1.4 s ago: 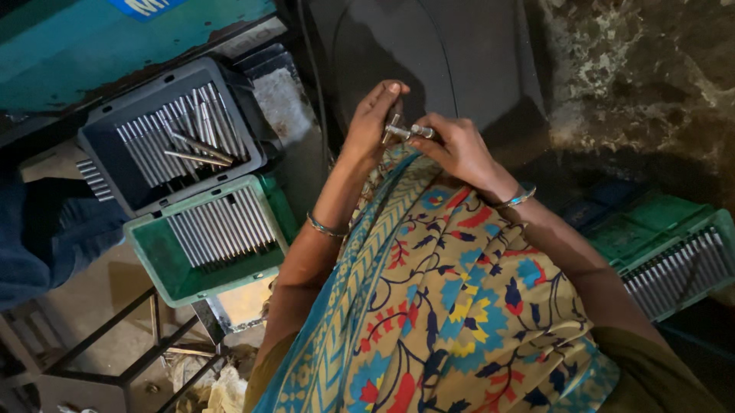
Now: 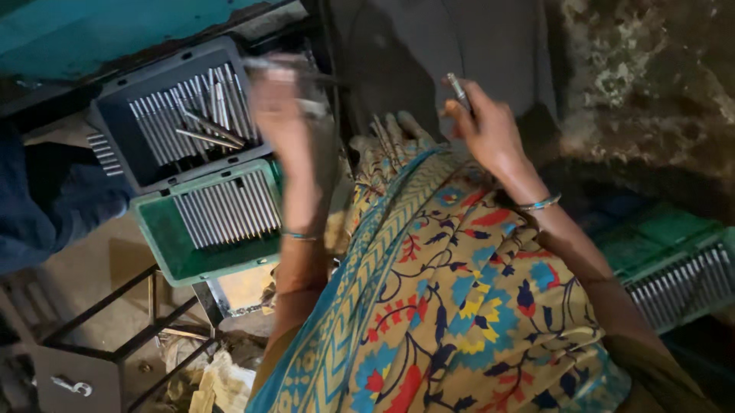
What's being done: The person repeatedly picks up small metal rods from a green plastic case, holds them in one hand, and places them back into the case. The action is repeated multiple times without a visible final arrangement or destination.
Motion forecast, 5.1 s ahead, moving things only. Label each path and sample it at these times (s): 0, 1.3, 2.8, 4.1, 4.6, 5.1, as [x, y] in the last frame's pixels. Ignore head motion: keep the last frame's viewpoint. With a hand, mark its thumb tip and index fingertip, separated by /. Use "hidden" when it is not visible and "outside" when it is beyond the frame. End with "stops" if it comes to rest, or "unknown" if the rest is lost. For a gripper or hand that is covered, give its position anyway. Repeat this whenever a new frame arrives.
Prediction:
small flat metal gauge: [312, 109] [407, 124] [413, 132] [423, 128] [412, 114] [451, 170]
steel rod: [281, 68] [219, 137] stops
steel rod: [459, 93] [421, 127] [419, 133] [422, 139] [420, 129] [490, 88]
left hand: [289, 86]/[292, 81] [412, 81]/[423, 86] [437, 86]/[445, 93] [446, 89]/[453, 90] [418, 70]/[427, 68] [473, 136]/[474, 126]
right hand: [448, 108]/[448, 93] [427, 137]/[430, 119] [425, 138]/[419, 149] [428, 141]/[428, 157] [423, 136]/[434, 138] [492, 90]/[480, 81]

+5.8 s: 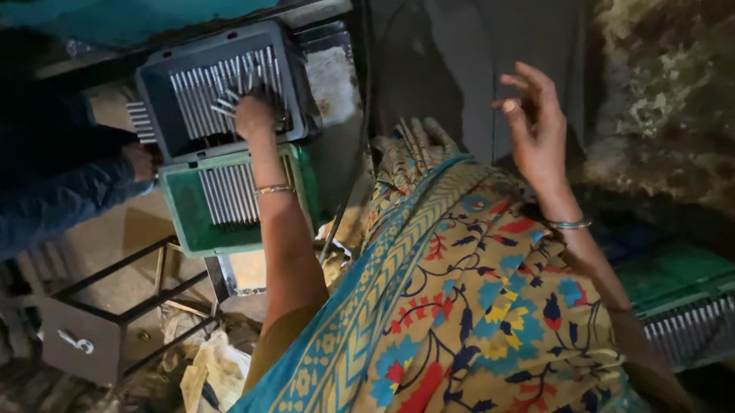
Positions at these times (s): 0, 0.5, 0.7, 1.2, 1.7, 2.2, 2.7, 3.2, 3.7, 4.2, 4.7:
steel rod: [252, 83] [263, 63] [253, 72] [253, 72] hidden hidden hidden hidden hidden hidden hidden
left hand: [267, 98]/[258, 107] [279, 79]/[266, 86] [280, 82]/[267, 88] [245, 103]/[226, 119] [281, 87]/[254, 75] [242, 104]/[231, 109] [260, 111]/[248, 113] [280, 84]/[266, 83] [436, 101]/[438, 75] [168, 100]/[178, 89] [157, 115]/[184, 106]
right hand: [509, 101]/[522, 67] [509, 104]/[521, 72] [510, 104]/[521, 72] [504, 106]/[506, 78] [503, 106]/[501, 84] [505, 106]/[500, 92] [500, 104]/[492, 94] [498, 107]/[489, 98] [448, 117]/[433, 106] [475, 113]/[461, 104] [468, 122]/[460, 103]

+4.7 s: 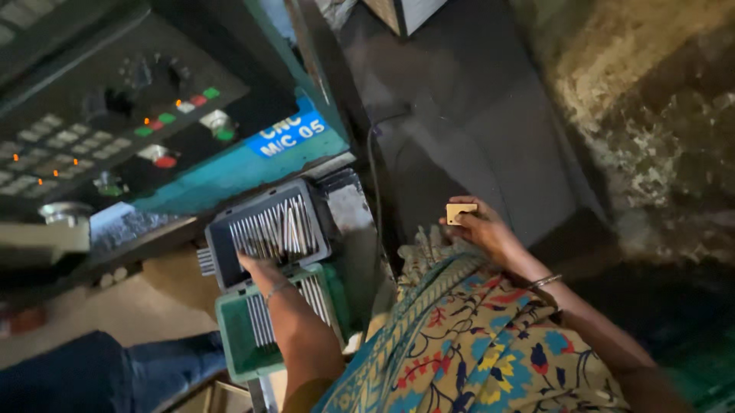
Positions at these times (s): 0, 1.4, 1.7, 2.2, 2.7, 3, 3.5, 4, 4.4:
small flat metal gauge: [461, 213] [459, 223] [457, 233] [457, 234] [442, 232] [451, 225] [444, 221] [438, 217] [432, 214]
bunch of steel rods: [264, 247] [255, 238] [252, 237] [237, 239] [338, 229] [414, 214] [422, 219] [462, 225] [497, 171]
left hand: [225, 241]/[244, 233] [283, 233]/[277, 251] [279, 240]/[270, 256] [256, 245]/[256, 255] [351, 257]/[359, 256] [428, 241]/[431, 225] [439, 243]/[439, 240] [468, 249]/[468, 239] [416, 202]/[432, 202]
right hand: [461, 216]/[452, 203] [457, 229]/[449, 213] [457, 239]/[454, 214] [456, 242]/[451, 219] [445, 234]/[439, 221] [452, 223]/[452, 211] [449, 223]/[446, 206] [456, 226]/[445, 221] [490, 157]/[485, 159]

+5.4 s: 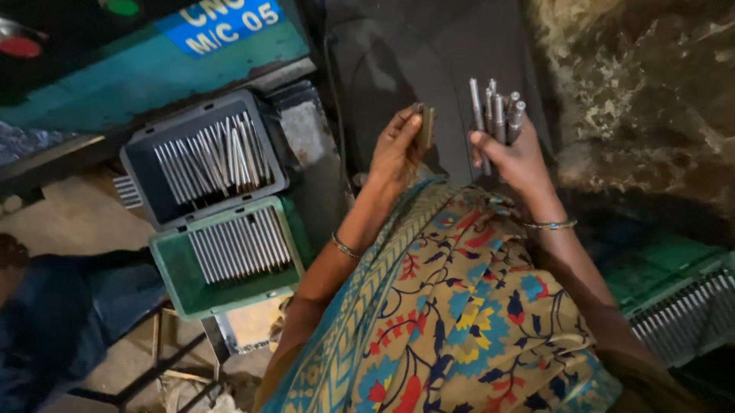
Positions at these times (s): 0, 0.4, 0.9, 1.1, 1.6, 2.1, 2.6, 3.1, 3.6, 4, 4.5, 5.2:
small flat metal gauge: [426, 126] [415, 139] [414, 149] [419, 154] [416, 159] [413, 162] [408, 154] [406, 168] [415, 152] [412, 161] [401, 148] [311, 144]
bunch of steel rods: [498, 118] [475, 150] [474, 162] [474, 164] [461, 166] [448, 172] [439, 168] [445, 163] [450, 147] [444, 155] [440, 195] [447, 120]
steel rod: [478, 120] [447, 146] [436, 163] [434, 166] [426, 167] [422, 162] [417, 157] [421, 174] [424, 155] [419, 164] [419, 154] [419, 140]
left hand: [416, 117]/[420, 107] [402, 121]/[409, 131] [413, 110]/[424, 134] [421, 115]/[429, 140] [428, 123]/[424, 147] [427, 124]/[424, 139] [420, 119]/[417, 139] [429, 130]/[429, 147] [437, 118]/[433, 134] [441, 124]/[439, 141] [405, 111]/[403, 121] [426, 148]/[427, 133]
right hand: [475, 135]/[485, 122] [458, 168]/[467, 158] [455, 182]/[458, 162] [454, 184]/[457, 163] [443, 185]/[449, 168] [432, 190]/[438, 171] [428, 181]/[434, 163] [430, 182]/[429, 182] [429, 166]/[429, 162] [428, 176]/[431, 172] [424, 205]/[417, 180] [423, 138]/[428, 129]

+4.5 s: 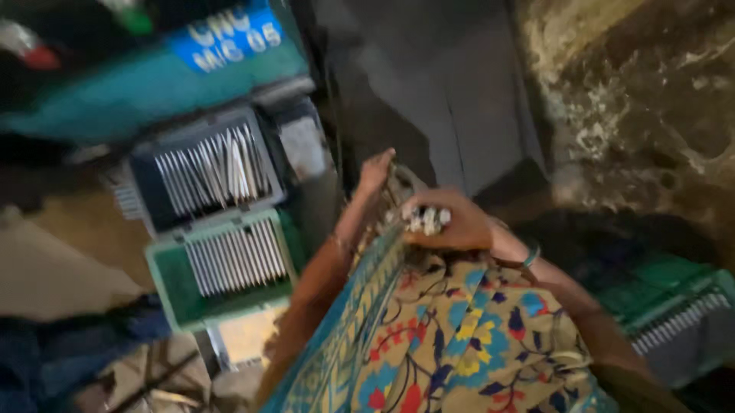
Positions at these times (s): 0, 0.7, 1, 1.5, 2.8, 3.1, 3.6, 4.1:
small flat metal gauge: [392, 174] [305, 169] [257, 167] [226, 207] [406, 180] [408, 181] [407, 177] [412, 176]
bunch of steel rods: [428, 219] [434, 149] [466, 155] [455, 162] [441, 185] [441, 183] [434, 181] [443, 180]
steel rod: [409, 180] [409, 167] [211, 142] hidden hidden hidden hidden hidden
left hand: [395, 140]/[393, 149] [415, 174]/[416, 160] [227, 145]/[230, 150] [217, 177]/[209, 188] [412, 145]/[413, 165] [419, 149]/[415, 167] [412, 147]/[413, 165] [418, 166]/[420, 164]
right hand: [413, 228]/[407, 205] [412, 165]/[417, 157] [451, 137]/[450, 146] [447, 155]/[442, 148] [426, 200]/[436, 186] [426, 203]/[436, 193] [421, 198]/[428, 192] [422, 198]/[426, 190]

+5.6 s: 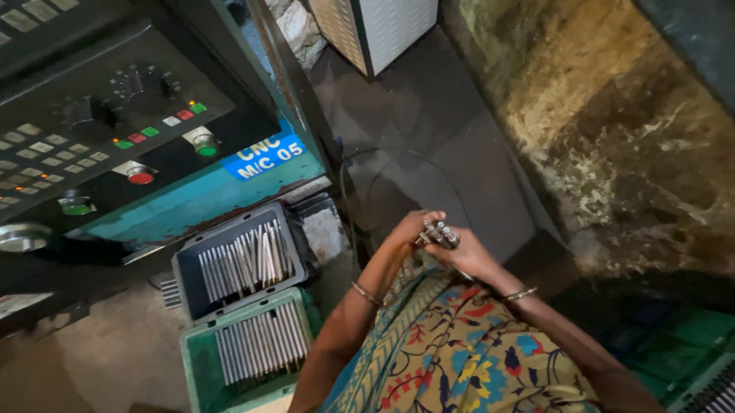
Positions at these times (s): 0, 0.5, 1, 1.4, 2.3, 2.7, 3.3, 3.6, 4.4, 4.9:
small flat metal gauge: [421, 239] hidden hidden hidden [388, 219] [407, 220] [409, 234] [387, 217] [338, 214] hidden
bunch of steel rods: [443, 234] [425, 227] [449, 201] [473, 210] [445, 216] [435, 227] [435, 227] [447, 242] [466, 216] [466, 213]
steel rod: hidden hidden [435, 229] [225, 210] hidden hidden hidden hidden hidden hidden
steel rod: hidden hidden hidden hidden [426, 217] [412, 230] [416, 237] [421, 248] [307, 189] hidden
left hand: [440, 213]/[440, 220] [434, 218]/[444, 224] [437, 222]/[438, 224] [237, 215]/[237, 224] [387, 200]/[396, 203] [406, 195]/[417, 200] [419, 202]/[428, 210] [395, 193]/[402, 197] [315, 197]/[319, 192] [243, 240]/[239, 251]
right hand: [428, 249]/[434, 246] [413, 246]/[417, 235] [434, 215]/[448, 212] [459, 199]/[457, 201] [436, 227]/[451, 221] [424, 241]/[438, 228] [426, 242]/[430, 234] [426, 257]/[432, 249] [454, 211]/[460, 211] [453, 207]/[457, 208]

